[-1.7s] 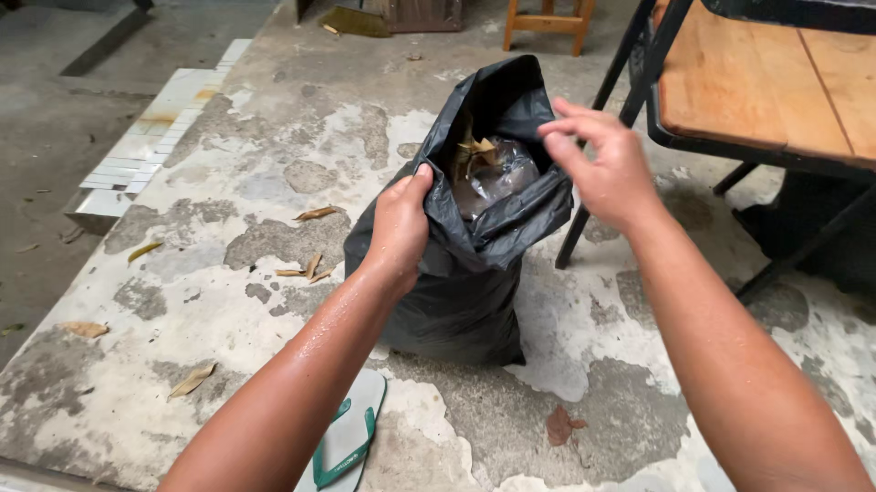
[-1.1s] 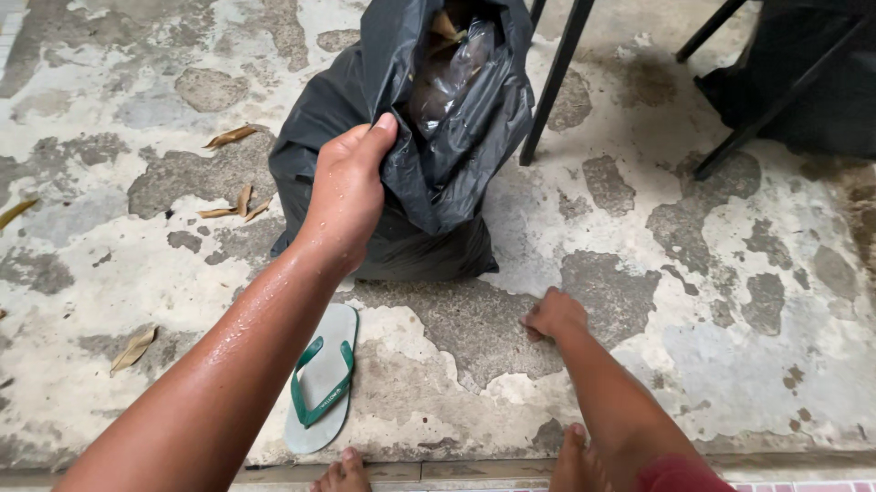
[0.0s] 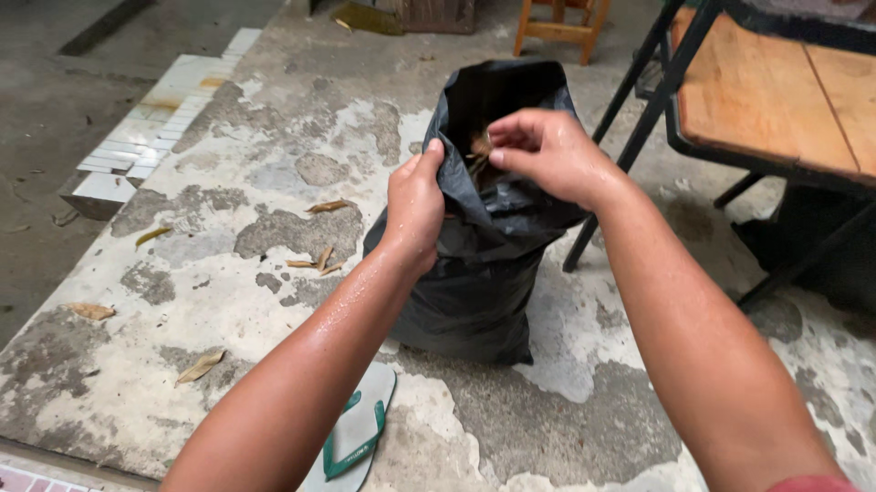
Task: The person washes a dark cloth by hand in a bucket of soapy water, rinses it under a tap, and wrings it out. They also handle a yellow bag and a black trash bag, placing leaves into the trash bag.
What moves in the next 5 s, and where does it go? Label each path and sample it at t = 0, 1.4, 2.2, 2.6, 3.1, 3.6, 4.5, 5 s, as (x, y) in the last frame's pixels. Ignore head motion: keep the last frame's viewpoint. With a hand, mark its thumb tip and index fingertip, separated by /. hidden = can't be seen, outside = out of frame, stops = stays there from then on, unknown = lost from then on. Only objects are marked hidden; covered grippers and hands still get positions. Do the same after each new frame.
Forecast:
black trash bag: (472, 239) (472, 150) (429, 212) (387, 203) (357, 253) (323, 274) (330, 232) (338, 241)
left hand: (434, 146)/(459, 162) (308, 53)/(326, 88) (380, 144)/(394, 159) (285, 186)/(301, 205) (297, 213)/(315, 234) (166, 420)/(164, 418) (258, 240)/(247, 233) (178, 234)/(192, 241)
right hand: (495, 158)/(489, 135) (523, 78)/(524, 84) (430, 165)/(453, 158) (365, 120)/(385, 97) (274, 187)/(270, 116) (269, 216)/(274, 186) (302, 177)/(292, 161) (329, 171)/(320, 160)

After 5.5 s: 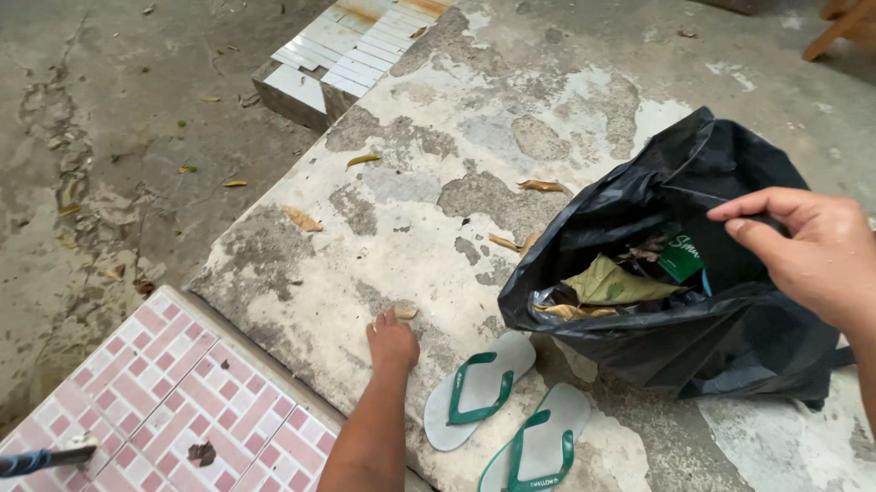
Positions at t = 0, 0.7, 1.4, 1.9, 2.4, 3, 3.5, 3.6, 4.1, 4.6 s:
black trash bag: (677, 273) (735, 293) (623, 299) (515, 282) (519, 267) (658, 293) (689, 294) (676, 295) (611, 268) (661, 277)
pale tan dry leaf: (402, 313) (606, 172) hidden hidden hidden hidden hidden hidden hidden hidden
left hand: (411, 335)/(401, 326) (579, 224)/(587, 212) (235, 327)/(232, 317) (201, 457)/(201, 441) (225, 432)/(222, 421) (577, 197)/(573, 181) (605, 225)/(592, 186) (568, 253)/(552, 225) (497, 231)/(518, 201) (533, 299)/(528, 284)
right hand: (734, 226)/(723, 218) (754, 212)/(739, 202) (556, 185)/(547, 192) (451, 209)/(448, 211) (455, 205)/(451, 203) (668, 212)/(659, 193) (719, 198)/(710, 178) (680, 198)/(673, 181) (593, 196)/(582, 179) (731, 121)/(755, 107)

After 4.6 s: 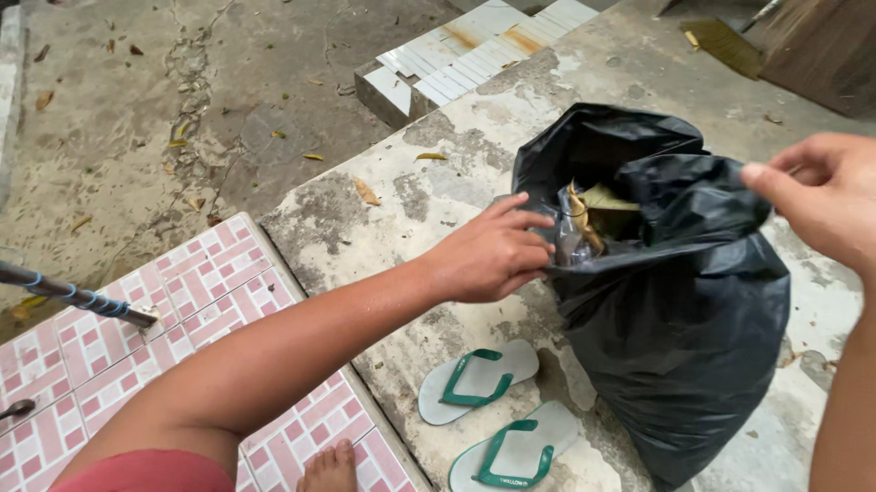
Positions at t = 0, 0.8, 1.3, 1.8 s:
black trash bag: (657, 294) (716, 310) (645, 282) (614, 283)
left hand: (539, 280)/(538, 268) (610, 308)/(597, 300) (578, 324)/(572, 316) (511, 293)/(518, 285)
right hand: (753, 177)/(780, 171) outside/(869, 232) (716, 181)/(730, 177) (642, 199)/(655, 195)

